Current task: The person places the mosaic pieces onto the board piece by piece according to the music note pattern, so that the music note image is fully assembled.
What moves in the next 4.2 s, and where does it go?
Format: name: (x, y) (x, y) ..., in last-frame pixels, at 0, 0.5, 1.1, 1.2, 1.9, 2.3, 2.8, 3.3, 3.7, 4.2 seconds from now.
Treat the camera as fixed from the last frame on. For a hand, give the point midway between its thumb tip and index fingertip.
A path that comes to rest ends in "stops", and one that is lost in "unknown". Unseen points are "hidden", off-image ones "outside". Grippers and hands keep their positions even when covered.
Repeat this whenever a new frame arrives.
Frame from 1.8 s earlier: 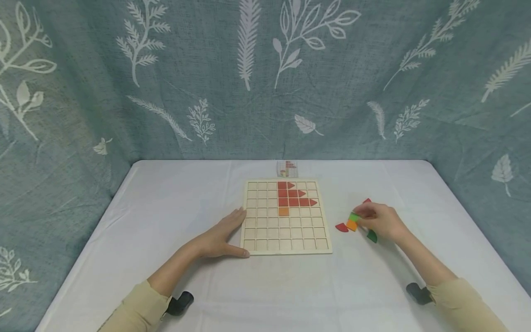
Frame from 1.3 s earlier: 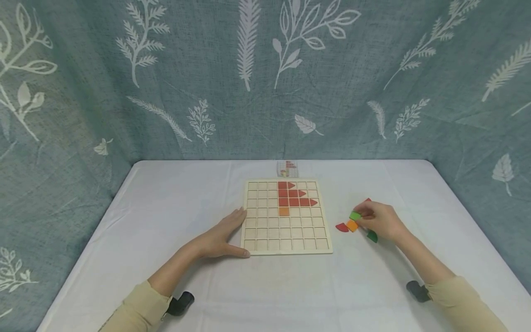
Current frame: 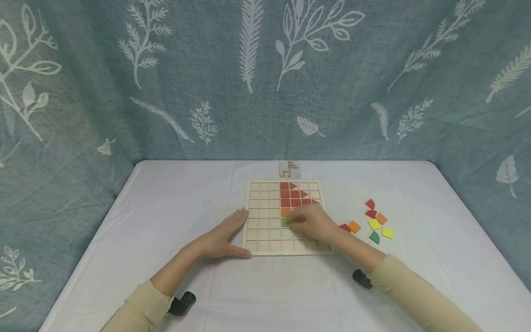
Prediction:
orange square tile: (354, 227) (354, 227) (354, 227) (353, 226) (346, 221) (311, 224) (289, 234) stops
right hand: (276, 223) (291, 216) (337, 218) (338, 222) (333, 218) (300, 223) (279, 232) (278, 232) (301, 221) (334, 223)

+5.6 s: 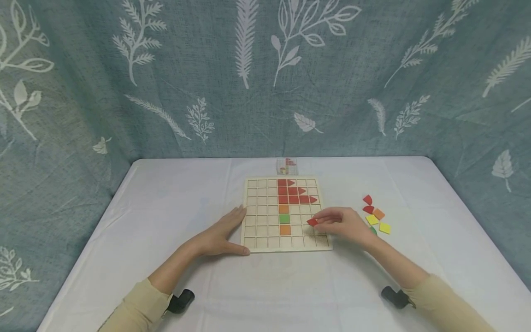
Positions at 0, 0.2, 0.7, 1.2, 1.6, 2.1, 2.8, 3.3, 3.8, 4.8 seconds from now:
red quarter-circle tile: (313, 222) (298, 231) (286, 243) stops
yellow square tile: (385, 228) (385, 228) (385, 228) (385, 228) (385, 228) (385, 227) (384, 227) (352, 218) (293, 224) (274, 231)
right hand: (302, 221) (289, 229) (276, 240) (276, 237) (291, 222) (344, 214) (369, 225) (338, 216) (282, 222) (269, 223)

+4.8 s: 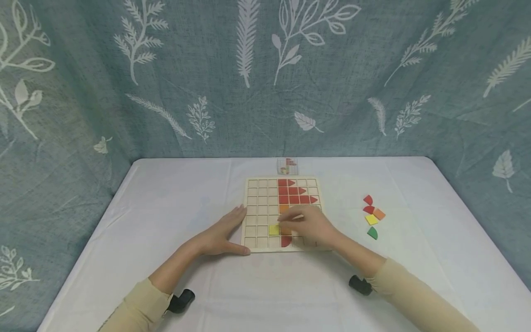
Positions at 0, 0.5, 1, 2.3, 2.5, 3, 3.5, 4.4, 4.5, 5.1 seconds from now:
yellow square tile: (373, 219) (373, 219) (373, 219) (351, 212) (328, 216) (277, 241) stops
right hand: (269, 222) (324, 205) (367, 210) (339, 212) (317, 216) (271, 240) (267, 242) (333, 212) (341, 209) (365, 208)

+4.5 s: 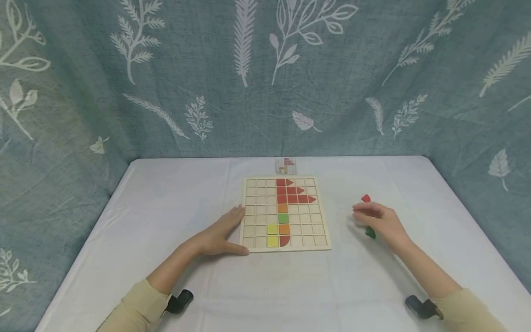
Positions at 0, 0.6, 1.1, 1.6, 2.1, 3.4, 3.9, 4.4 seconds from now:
orange square tile: hidden (376, 208) (358, 207) (304, 213) (263, 228) stops
right hand: (340, 209) (363, 207) (345, 205) (292, 212) (252, 228) (330, 221) (360, 229) (351, 225)

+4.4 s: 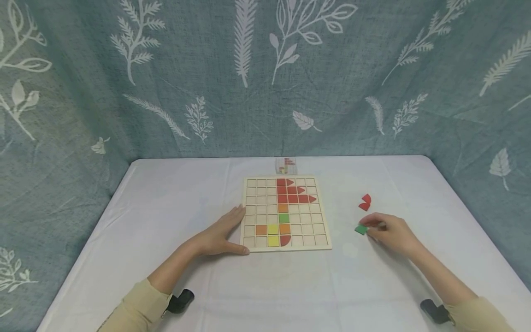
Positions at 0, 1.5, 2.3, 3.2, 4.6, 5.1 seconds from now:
dark green quarter-circle tile: (361, 230) (295, 231) (260, 241) stops
red quarter-circle tile: (364, 207) (364, 207) (364, 207) hidden (337, 204) (289, 213)
right hand: (351, 224) (284, 230) (252, 242) (322, 209) (325, 204) (277, 213)

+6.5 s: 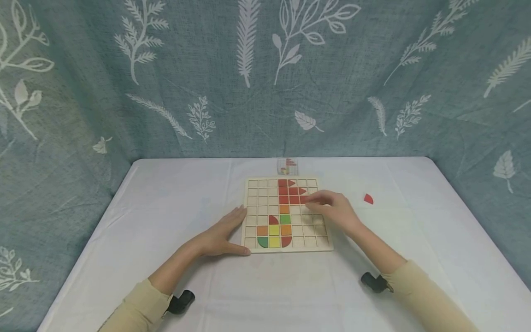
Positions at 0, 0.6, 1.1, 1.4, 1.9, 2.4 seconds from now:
right hand: (295, 201) (357, 197) (351, 196) (351, 197) (346, 198) unknown

